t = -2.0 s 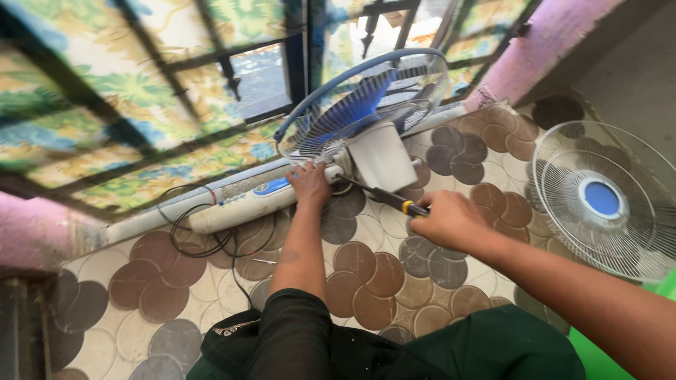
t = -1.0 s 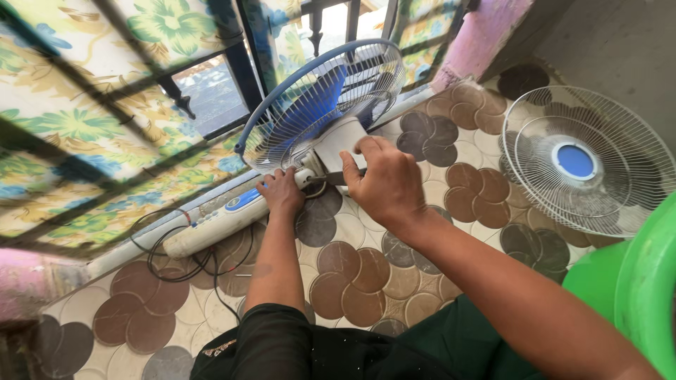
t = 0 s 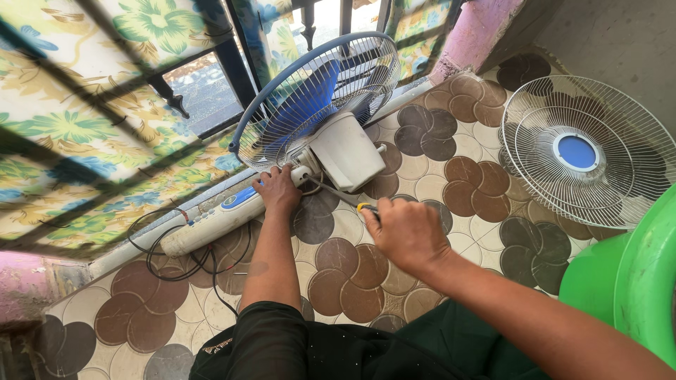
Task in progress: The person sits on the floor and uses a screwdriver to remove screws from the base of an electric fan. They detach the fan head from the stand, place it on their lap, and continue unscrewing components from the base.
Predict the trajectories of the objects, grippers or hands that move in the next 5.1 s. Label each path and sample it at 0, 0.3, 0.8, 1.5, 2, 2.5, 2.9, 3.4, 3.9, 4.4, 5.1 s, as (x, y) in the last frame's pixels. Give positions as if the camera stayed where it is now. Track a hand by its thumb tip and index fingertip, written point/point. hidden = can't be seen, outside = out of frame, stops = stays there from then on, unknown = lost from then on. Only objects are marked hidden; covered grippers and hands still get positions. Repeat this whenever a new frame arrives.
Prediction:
long screwdriver tool with black and yellow handle: (351, 199) (342, 200) (339, 203) (351, 201) (346, 206) (346, 200) (344, 195) (347, 199) (355, 198) (356, 194) (342, 187)
left hand: (297, 193)/(289, 165) (296, 192)/(287, 165) (295, 192)/(287, 165) (311, 202)/(301, 165) (348, 202)/(346, 191) (343, 199)/(341, 193) (343, 208)/(337, 183) (345, 204)/(344, 190) (359, 204)/(364, 187) (361, 201)/(360, 183) (350, 199)/(340, 171)
right hand: (363, 213)/(386, 219) (349, 212)/(373, 220) (349, 217)/(372, 221) (372, 221)/(382, 223) (364, 232)/(383, 219) (367, 223)/(373, 193) (382, 221)/(359, 204) (370, 225)/(366, 203) (379, 202)/(400, 205) (395, 201)/(379, 191) (357, 197)/(353, 172)

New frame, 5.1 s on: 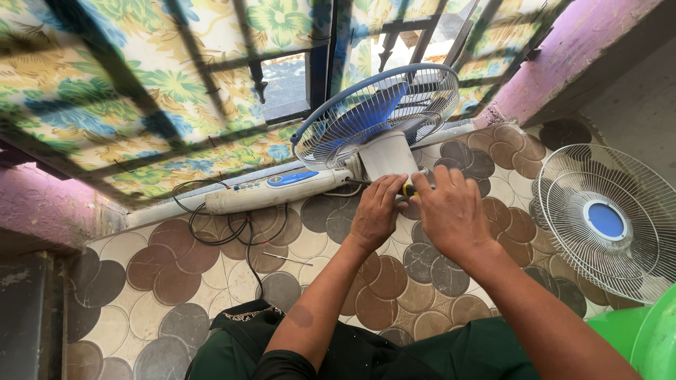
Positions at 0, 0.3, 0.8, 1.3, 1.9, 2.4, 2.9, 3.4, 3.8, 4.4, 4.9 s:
long screwdriver tool with black and yellow handle: (401, 190) (398, 196) (399, 194) (398, 195) (406, 198) (416, 214) (429, 222) (430, 230) (415, 262) stops
left hand: (402, 204)/(403, 175) (390, 195)/(397, 177) (391, 199)/(400, 178) (398, 207)/(401, 179) (395, 214)/(391, 186) (342, 194)/(329, 171) (338, 192)/(330, 172) (336, 192)/(334, 171) (350, 179)/(329, 173) stops
right hand: (415, 202)/(417, 178) (414, 207)/(399, 183) (423, 211)/(426, 196) (417, 212)/(422, 194) (428, 212)/(442, 211) (444, 232)/(450, 229) (456, 241)/(460, 236) (460, 254)/(463, 241) (445, 267)/(441, 253) (395, 182)/(413, 162) (389, 184)/(410, 162)

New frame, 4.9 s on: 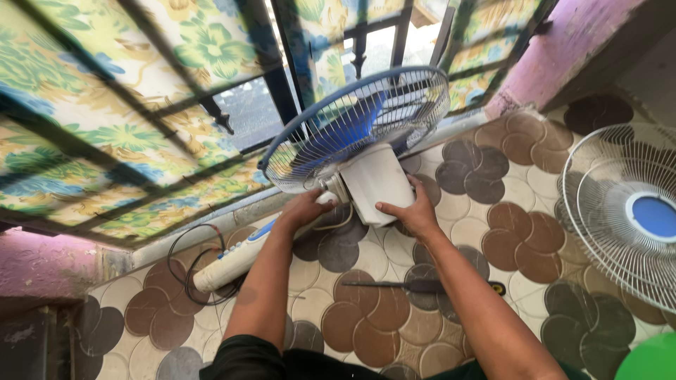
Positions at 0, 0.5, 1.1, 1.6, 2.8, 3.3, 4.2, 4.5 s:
blue and white electric fan: (340, 158) (377, 215) (379, 230) (375, 235) (357, 239) (382, 241) (406, 275) (398, 276)
blue cloth rag: hidden (379, 151) (379, 151) (379, 151) (379, 151) (392, 136) (470, 138) (463, 139)
left hand: (336, 203)/(322, 190) (351, 250)/(343, 237) (355, 267)/(350, 250) (348, 271)/(345, 252) (263, 239)/(280, 230) (292, 246)/(307, 227) (310, 262)/(295, 226) (300, 255)/(288, 230)
right hand: (379, 208)/(406, 177) (405, 268)/(433, 228) (364, 302)/(373, 283) (372, 296)/(376, 292) (463, 152)/(476, 150) (536, 190)/(526, 181) (534, 285)/(580, 275) (534, 293)/(580, 279)

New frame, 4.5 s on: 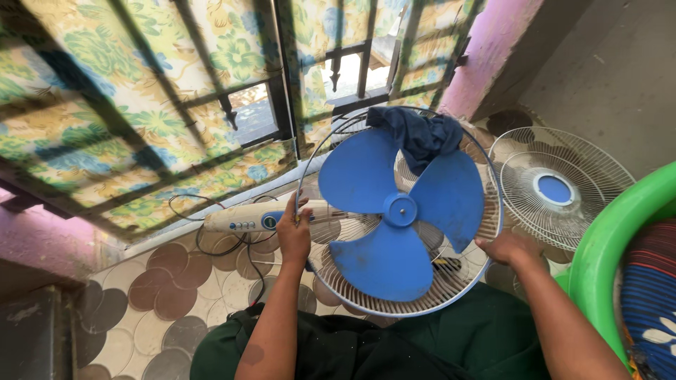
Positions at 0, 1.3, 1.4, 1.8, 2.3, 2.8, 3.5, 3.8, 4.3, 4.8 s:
blue and white electric fan: (383, 214) (376, 227) (375, 224) (376, 218) (378, 219) (382, 226) (392, 207) (392, 204) (382, 203) (378, 179)
blue cloth rag: (418, 134) hidden hidden hidden hidden hidden hidden hidden (475, 222) (475, 222)
left hand: (308, 210)/(298, 193) (293, 200)/(300, 194) (294, 199)/(300, 193) (294, 195)/(299, 196) (295, 196)/(302, 196) (295, 197)/(303, 197) (305, 210)/(309, 200) (316, 240)/(313, 211) (323, 246)/(319, 218) (330, 240)/(323, 212)
right hand: (478, 236)/(507, 224) (482, 209)/(481, 212) (487, 206)/(481, 215) (487, 184)/(488, 203) (481, 179)/(483, 199) (477, 168)/(486, 173) (389, 315)/(383, 270) (403, 287)/(402, 278) (392, 194)/(392, 180) (387, 182)/(388, 167)

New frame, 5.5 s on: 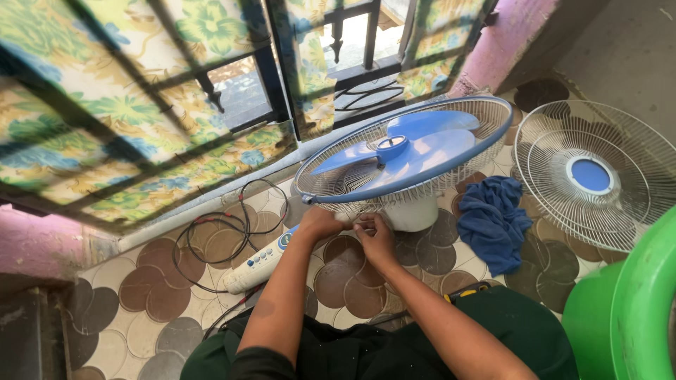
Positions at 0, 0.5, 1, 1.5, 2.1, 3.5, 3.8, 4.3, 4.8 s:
blue and white electric fan: (380, 176) (381, 178) (378, 180) (375, 182) (379, 175) (398, 170) stops
long screwdriver tool with black and yellow handle: (449, 298) (449, 298) (449, 298) (444, 292) (467, 261) (520, 277) (515, 270) (513, 265) (504, 269)
left hand: (352, 229)/(340, 215) (352, 231)/(346, 215) (352, 233)/(345, 215) (352, 234)/(344, 207) (345, 210)/(342, 203) (382, 196)/(367, 196) (384, 197)/(366, 197) (383, 196)/(361, 199) (381, 196)/(359, 199)
right hand: (356, 228)/(361, 220) (360, 224)/(364, 217) (343, 252)/(358, 227) (401, 283)/(398, 274) (401, 239)/(401, 229) (423, 231)/(424, 235) (419, 231)/(425, 236) (419, 223)/(420, 228) (411, 228)/(414, 227)

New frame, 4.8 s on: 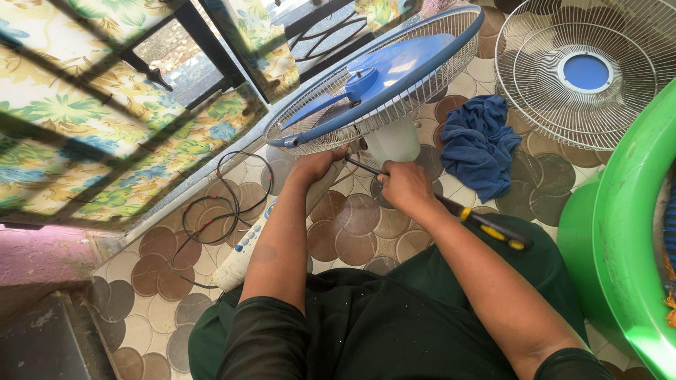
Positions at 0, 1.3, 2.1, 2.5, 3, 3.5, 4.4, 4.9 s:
long screwdriver tool with black and yellow handle: (444, 202) (443, 183) (445, 166) (441, 191) (443, 181) (443, 189) (435, 176) (440, 199)
right hand: (379, 176)/(383, 175) (382, 179)/(378, 172) (380, 175)/(373, 165) (368, 170)/(371, 171) (375, 171)/(368, 164) (368, 173)/(368, 173) (367, 179)/(370, 173) (365, 168)/(373, 172)

